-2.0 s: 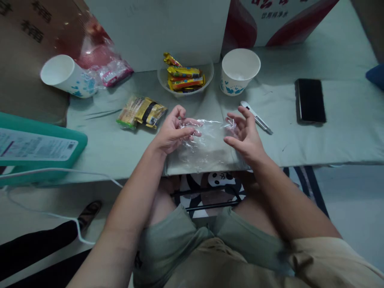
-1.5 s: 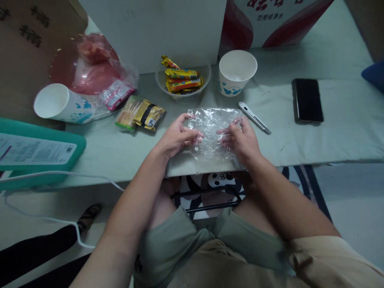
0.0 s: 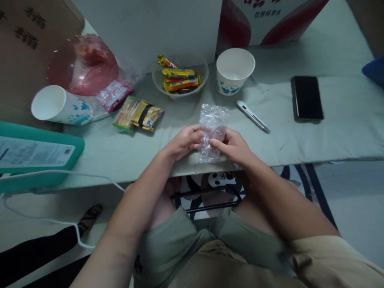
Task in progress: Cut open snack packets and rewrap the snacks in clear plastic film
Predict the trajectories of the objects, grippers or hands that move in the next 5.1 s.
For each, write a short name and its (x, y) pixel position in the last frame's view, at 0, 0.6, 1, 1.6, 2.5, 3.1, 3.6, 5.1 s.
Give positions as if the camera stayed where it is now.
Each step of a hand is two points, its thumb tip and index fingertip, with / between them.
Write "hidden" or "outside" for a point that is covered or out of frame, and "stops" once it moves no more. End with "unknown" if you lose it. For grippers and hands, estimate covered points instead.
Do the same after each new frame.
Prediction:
clear plastic film: (212, 132) (213, 139) (207, 117) (219, 98) (234, 73) stops
yellow snack packets: (146, 115) (146, 115) (146, 115) (153, 117) (163, 120) (201, 118) (205, 122) (213, 131)
clear plastic film: (146, 115) (146, 115) (146, 115) (153, 117) (163, 120) (204, 120) (205, 121) (212, 130)
white utility knife: (253, 116) (253, 116) (253, 116) (253, 116) (253, 116) (253, 116) (248, 110) (264, 81)
left hand: (206, 131)/(207, 131) (210, 131)/(206, 133) (208, 122)/(197, 119) (234, 81)/(238, 75) (166, 130)/(160, 108) (197, 120)/(187, 107) (204, 130)/(198, 113) (209, 143)/(209, 118)
right hand: (208, 142)/(212, 140) (216, 134)/(218, 128) (227, 106)/(233, 100) (266, 81)/(268, 80) (207, 113)/(207, 110) (212, 124)/(218, 118) (242, 114)/(244, 115) (256, 85)/(254, 75)

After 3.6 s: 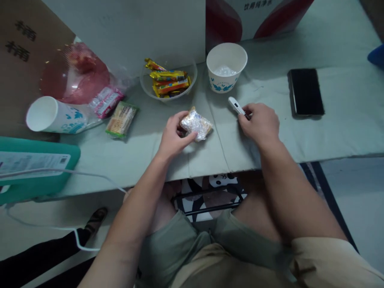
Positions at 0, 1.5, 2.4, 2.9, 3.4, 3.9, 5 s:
yellow snack packets: (197, 125) (207, 134) (198, 125) (192, 129) (192, 134) (192, 142) (191, 145)
clear plastic film: (197, 125) (204, 134) (181, 125) (188, 128) (188, 136) (188, 154) (183, 160)
white utility knife: (241, 110) (249, 81) (213, 118) stops
left hand: (196, 134)/(190, 116) (203, 147)/(202, 121) (166, 117)/(164, 122) (150, 132)/(150, 128) (169, 137)/(171, 138) (180, 176)/(179, 183) (180, 141)/(180, 146)
right hand: (236, 115)/(238, 115) (246, 85)/(245, 74) (212, 133)/(202, 121) (236, 130)/(233, 122) (208, 133)/(204, 135) (216, 151)/(226, 161) (199, 150)/(189, 142)

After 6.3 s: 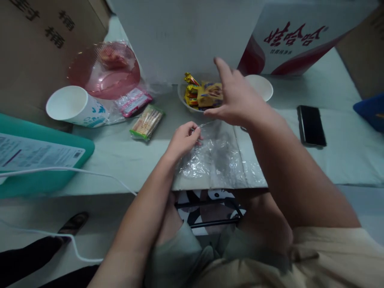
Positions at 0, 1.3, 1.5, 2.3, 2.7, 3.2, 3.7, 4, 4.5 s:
clear plastic film: (213, 156) (225, 151) (221, 154) (221, 140) (222, 143) (231, 157) (225, 162) (205, 163) (229, 153)
left hand: (201, 129)/(198, 133) (195, 143)/(188, 122) (178, 124)/(172, 113) (189, 138)/(182, 124) (183, 134)/(179, 131) (189, 137)/(185, 138) (192, 138)/(186, 132) (204, 144)/(199, 132) (217, 131)/(226, 136)
right hand: (208, 108)/(213, 67) (256, 132)/(259, 134) (260, 134)/(263, 136) (274, 146)/(271, 135) (274, 146)/(275, 143) (267, 158)/(272, 161) (263, 157)/(268, 142) (242, 165)/(243, 140) (233, 149)/(239, 150)

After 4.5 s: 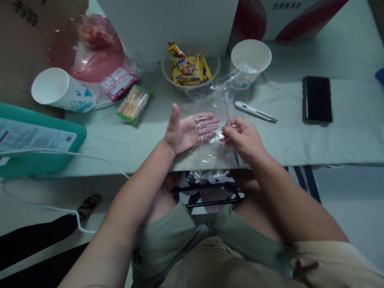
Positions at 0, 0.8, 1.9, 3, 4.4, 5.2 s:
clear plastic film: (213, 132) (222, 130) (217, 131) (226, 121) hidden (247, 64)
left hand: (194, 106)/(211, 115) (204, 138)/(205, 122) (212, 131)/(205, 130) (213, 126)/(209, 117) (242, 68)/(244, 68) (147, 74)/(147, 74)
right hand: (217, 128)/(226, 130) (236, 138)/(243, 118) (228, 131)/(232, 127) (225, 129)/(230, 129) (274, 89)/(276, 86) (239, 104)/(241, 100)

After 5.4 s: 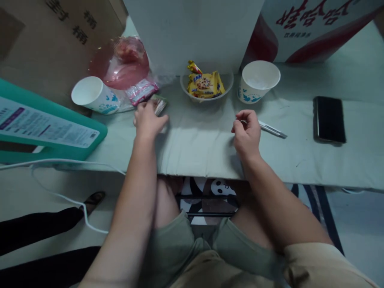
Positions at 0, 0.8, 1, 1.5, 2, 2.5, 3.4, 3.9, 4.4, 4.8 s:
green cracker packets: (156, 107) (214, 129) (213, 126) (218, 140) (223, 140) (223, 146) (226, 147) (225, 150) (216, 139) (207, 139)
clear plastic film: (156, 107) (216, 128) (215, 125) (219, 139) (224, 140) (223, 146) (226, 147) (226, 148) (214, 131) (206, 137)
white utility knife: (268, 129) (259, 122) (263, 118) (264, 122) (258, 122) (255, 123) (244, 113) (252, 117) (261, 124) (261, 124)
left hand: (164, 120)/(159, 104) (208, 126)/(210, 121) (209, 130)/(205, 107) (209, 140)/(217, 123) (221, 138)/(226, 129) (218, 153)/(228, 136) (214, 155)/(228, 138) (223, 146)/(223, 136) (200, 120)/(196, 124) (181, 123)/(180, 120)
right hand: (235, 122)/(237, 118) (256, 130)/(256, 121) (262, 125)/(261, 120) (260, 120)/(259, 118) (254, 119)/(254, 119) (253, 121)/(252, 120) (239, 113)/(247, 113) (257, 122)/(253, 113) (232, 149)/(227, 128) (235, 145)/(229, 148)

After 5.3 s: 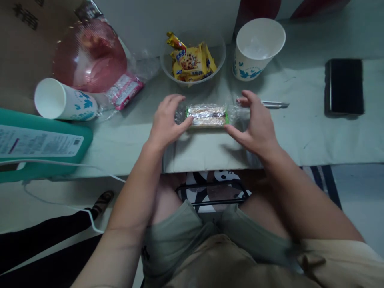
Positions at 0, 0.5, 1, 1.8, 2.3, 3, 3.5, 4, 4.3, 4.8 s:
green cracker packets: (207, 116) (207, 117) (207, 120) (207, 137) (232, 129) (194, 40) (198, 41) (192, 41) (203, 42) (203, 42)
clear plastic film: (208, 114) (208, 120) (206, 139) (207, 147) (203, 140) (208, 138) (208, 139) (206, 139) (203, 147) (217, 143)
left hand: (188, 117)/(186, 104) (188, 130)/(185, 133) (197, 130)/(196, 116) (177, 104)/(180, 108) (172, 109)/(177, 111) (172, 107)/(179, 112) (176, 107)/(182, 112) (177, 105)/(183, 109) (184, 114)/(189, 118) (194, 114)/(196, 112)
right hand: (227, 124)/(235, 95) (239, 140)/(231, 143) (237, 128)/(234, 107) (213, 141)/(207, 128) (221, 136)/(221, 113) (181, 42)/(195, 18) (197, 29)/(198, 16) (194, 41)/(197, 11) (221, 128)/(214, 119) (233, 140)/(227, 128)

